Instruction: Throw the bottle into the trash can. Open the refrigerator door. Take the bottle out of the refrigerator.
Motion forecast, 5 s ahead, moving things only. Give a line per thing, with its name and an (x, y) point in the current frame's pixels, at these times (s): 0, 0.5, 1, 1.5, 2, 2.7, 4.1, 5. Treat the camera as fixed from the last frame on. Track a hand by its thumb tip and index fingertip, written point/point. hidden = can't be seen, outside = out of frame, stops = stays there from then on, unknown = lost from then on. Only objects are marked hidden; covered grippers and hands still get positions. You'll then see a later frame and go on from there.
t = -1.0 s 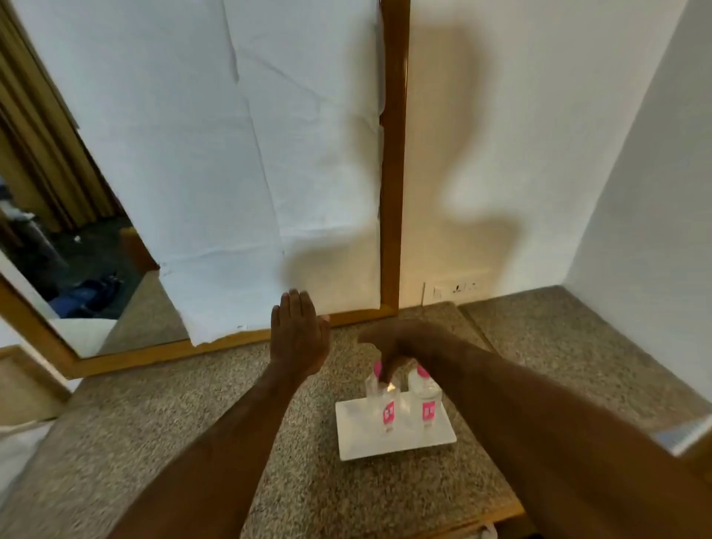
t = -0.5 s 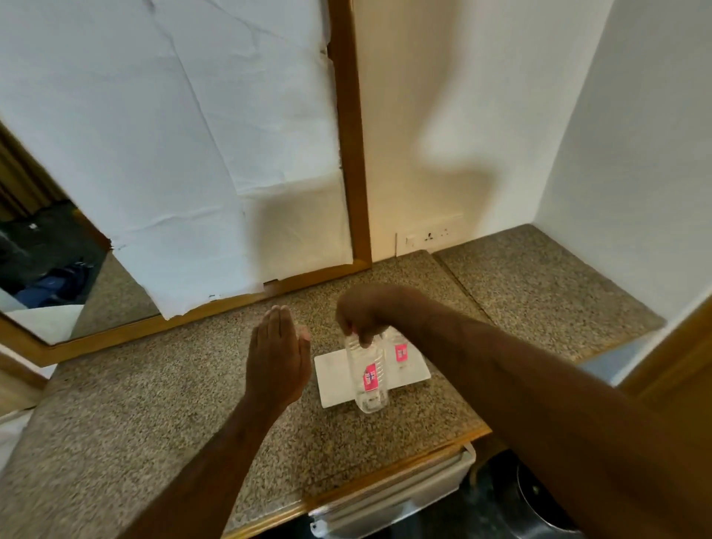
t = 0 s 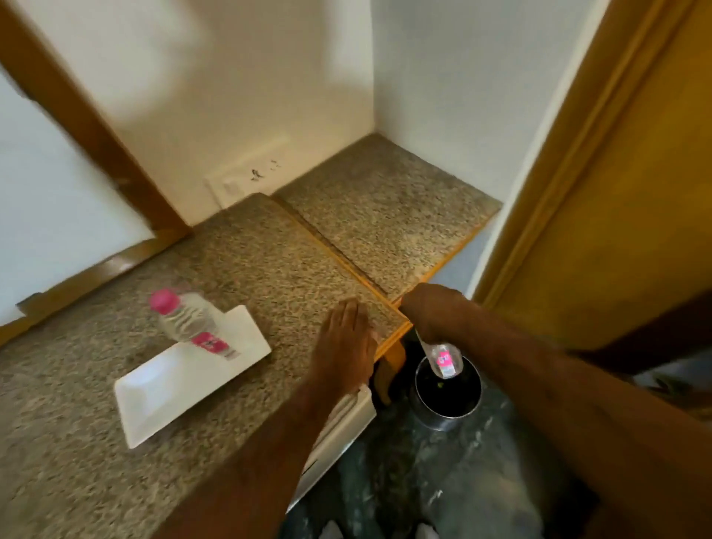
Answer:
clear plastic bottle with pink cap and label: (442, 355) (441, 378) hidden hidden hidden hidden hidden hidden
white mini refrigerator door: (334, 445) (334, 445) (334, 445) (298, 456) (323, 485) (428, 484) (445, 431) (445, 431)
clear plastic bottle with pink cap and label: hidden hidden hidden hidden hidden (382, 458) (403, 468) (359, 520)
clear plastic bottle with pink cap and label: hidden hidden hidden hidden hidden hidden (444, 487) (390, 530)
left hand: (369, 335)/(358, 310) (388, 308)/(380, 294) (332, 460)/(331, 426) (279, 513)/(262, 486) outside/(301, 529) (379, 504)/(378, 473) (395, 464)/(412, 460) outside/(354, 504)
right hand: (425, 324)/(426, 327) (452, 376)/(452, 365) (381, 437)/(376, 430) (311, 481)/(303, 454) (328, 505)/(325, 477) (442, 500)/(436, 464) (452, 500)/(465, 491) outside

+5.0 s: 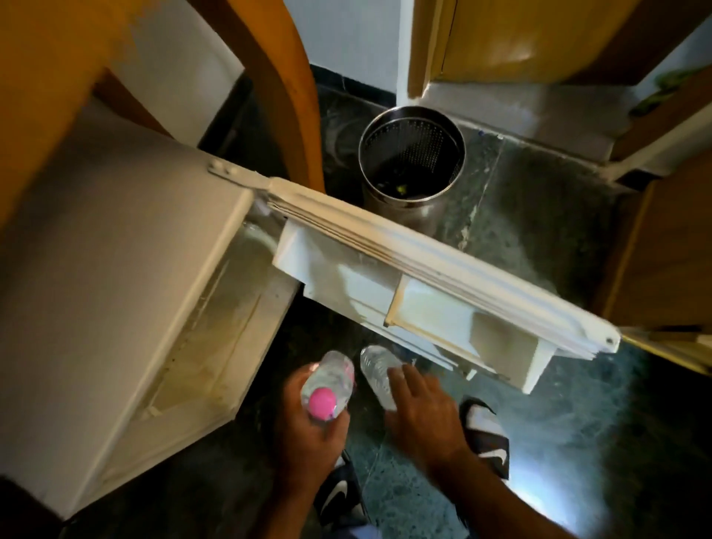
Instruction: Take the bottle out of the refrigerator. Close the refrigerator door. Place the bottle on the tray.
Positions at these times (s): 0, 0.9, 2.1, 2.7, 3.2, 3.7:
white mini refrigerator door: (428, 289) (387, 344) (132, 382) hidden hidden hidden
clear plastic bottle with pink cap and label: (328, 385) (182, 538) outside hidden hidden hidden
clear plastic bottle with pink cap and label: (384, 376) (516, 371) (284, 395) hidden hidden hidden
left hand: (348, 409)/(314, 367) outside/(160, 509) outside unknown
right hand: (397, 428)/(397, 383) (399, 287)/(388, 262) (279, 387)/(239, 358) unknown

